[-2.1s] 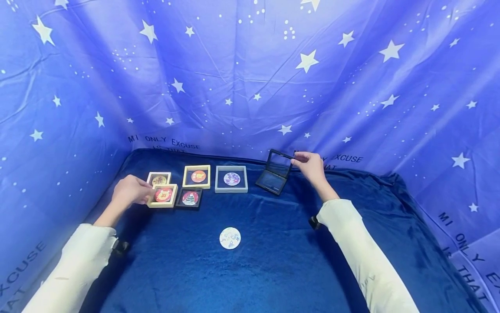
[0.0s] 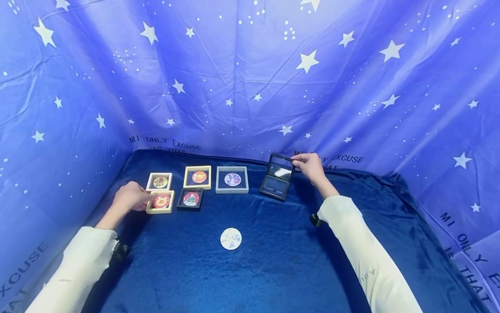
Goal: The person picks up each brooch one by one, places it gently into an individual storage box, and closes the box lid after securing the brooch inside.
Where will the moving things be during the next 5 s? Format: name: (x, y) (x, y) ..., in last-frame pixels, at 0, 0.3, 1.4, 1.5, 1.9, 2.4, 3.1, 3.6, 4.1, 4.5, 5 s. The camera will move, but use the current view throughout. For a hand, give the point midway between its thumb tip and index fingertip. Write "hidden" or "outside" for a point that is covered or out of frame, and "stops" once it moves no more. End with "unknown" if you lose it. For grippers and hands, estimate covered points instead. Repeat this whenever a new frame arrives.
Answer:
black hinged display box: (277, 179) (277, 181) (268, 196) (268, 196) (265, 202) (264, 206) (265, 207) (262, 203) stops
left hand: (155, 201) (157, 192) (214, 180) (219, 184) (234, 199) (242, 212) (245, 222) (245, 231) (243, 239) stops
right hand: (299, 160) (299, 161) (289, 171) (289, 173) (285, 178) (285, 183) (285, 184) (281, 180) stops

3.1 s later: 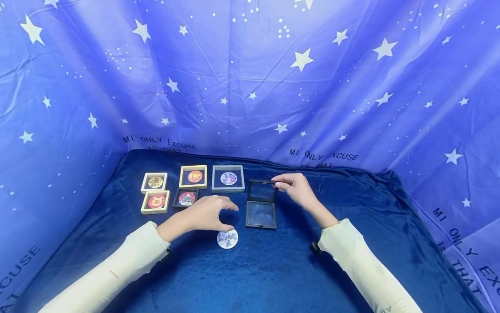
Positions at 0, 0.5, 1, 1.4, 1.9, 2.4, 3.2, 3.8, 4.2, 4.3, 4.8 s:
round blue and white brooch: (227, 238) (227, 238) (228, 238) (228, 237) (228, 235) (229, 232) (230, 231) (232, 229) (237, 220) (239, 218) (246, 207)
left hand: (242, 221) (241, 230) (240, 238) (239, 241) (238, 239) (239, 237) (240, 236) (242, 233) (248, 223) (249, 221) (257, 210)

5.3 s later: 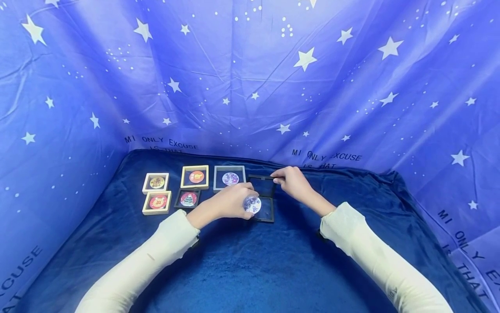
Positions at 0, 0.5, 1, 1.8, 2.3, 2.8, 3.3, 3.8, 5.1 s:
round blue and white brooch: (252, 204) (254, 202) (259, 199) (260, 198) (261, 198) (262, 199) (262, 201) (262, 203) (262, 207)
left hand: (262, 207) (265, 205) (269, 201) (271, 199) (271, 198) (271, 200) (271, 201) (271, 204) (269, 213)

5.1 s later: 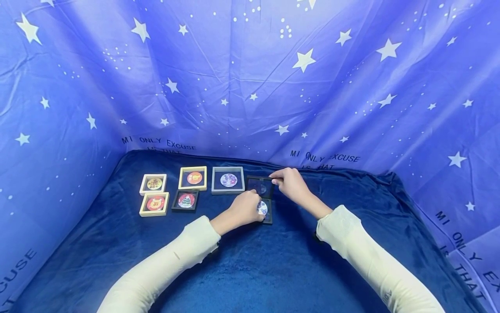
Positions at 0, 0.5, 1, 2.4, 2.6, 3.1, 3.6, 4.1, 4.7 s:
left hand: (267, 214) (267, 214) (268, 214) (270, 191) (267, 182) (258, 174) (257, 175) (253, 180) (256, 183)

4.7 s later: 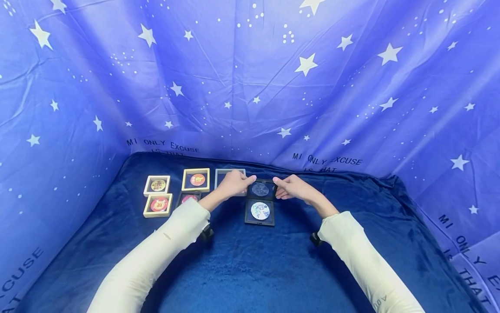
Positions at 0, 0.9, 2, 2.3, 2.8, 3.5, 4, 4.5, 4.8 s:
left hand: (258, 185) (259, 186) (256, 189) (255, 190) (254, 191) (257, 200) (260, 201) (260, 206) (259, 209)
right hand: (280, 186) (280, 187) (281, 189) (280, 189) (281, 191) (280, 200) (279, 203) (279, 207) (278, 210)

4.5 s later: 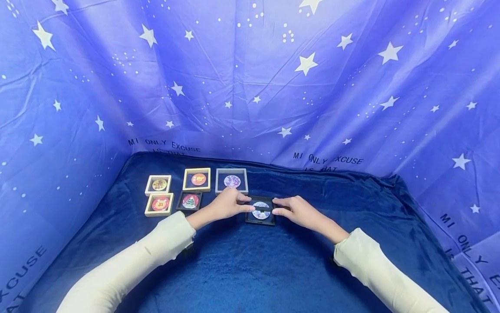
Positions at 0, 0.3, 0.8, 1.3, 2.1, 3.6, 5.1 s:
black hinged display box: (261, 210) (261, 210) (261, 210) (260, 210) (261, 211) (261, 211) (242, 212)
round blue and white brooch: (261, 210) (261, 210) (261, 210) (261, 210) (261, 210) (261, 211) (242, 212)
left hand: (260, 206) (259, 208) (259, 212) (259, 214) (259, 216) (256, 206) (236, 211)
right hand: (279, 207) (278, 210) (277, 213) (276, 216) (276, 217) (277, 218) (277, 202)

